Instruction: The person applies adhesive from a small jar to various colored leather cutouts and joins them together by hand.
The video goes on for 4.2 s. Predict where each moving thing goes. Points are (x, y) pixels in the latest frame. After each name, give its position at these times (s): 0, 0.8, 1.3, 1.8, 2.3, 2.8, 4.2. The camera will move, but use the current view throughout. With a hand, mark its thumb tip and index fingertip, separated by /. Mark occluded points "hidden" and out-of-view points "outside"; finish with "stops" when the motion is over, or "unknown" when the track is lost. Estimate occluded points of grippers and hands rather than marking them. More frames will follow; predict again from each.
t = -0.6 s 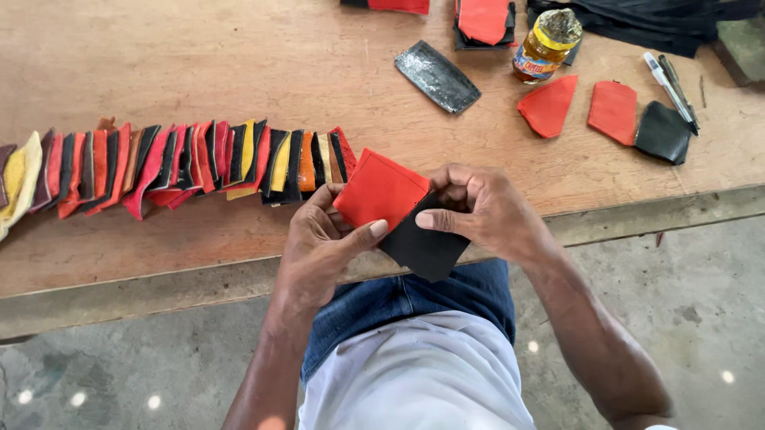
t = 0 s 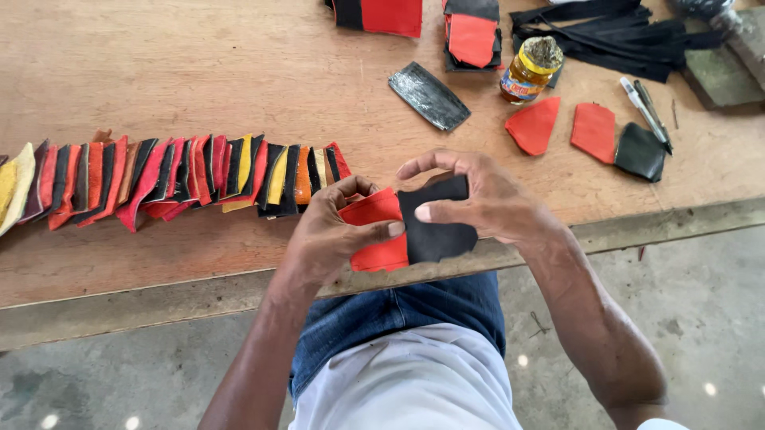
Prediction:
red square leather piece: (375, 229) (368, 213) (363, 199) (364, 193) (363, 198) (364, 210) (368, 210)
black leather piece: (438, 220) (432, 201) (432, 189) (430, 186) (425, 192) (423, 205) (425, 206)
left hand: (399, 228)/(381, 197) (398, 220)/(367, 171) (396, 203)/(356, 167) (385, 195)/(344, 149) (390, 201)/(353, 152) (393, 207)/(375, 174) (386, 180)/(372, 154)
right hand: (423, 220)/(406, 179) (410, 209)/(422, 168) (415, 191)/(434, 153) (409, 192)/(429, 153) (404, 196)/(421, 159) (403, 202)/(408, 178) (404, 186)/(409, 180)

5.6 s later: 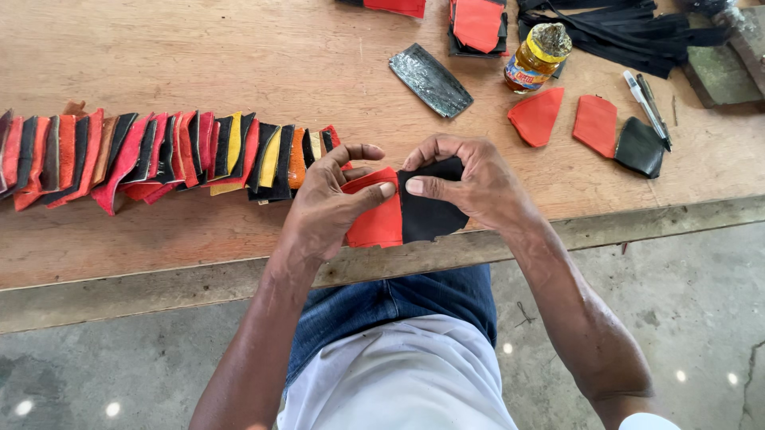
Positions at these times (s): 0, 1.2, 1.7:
red square leather piece: (373, 209) (376, 189) (369, 200)
left hand: (393, 189)/(380, 155) (399, 192)/(383, 163) (395, 189)/(391, 173)
right hand: (407, 189)/(410, 173) (405, 193)/(420, 158) (410, 193)/(410, 182)

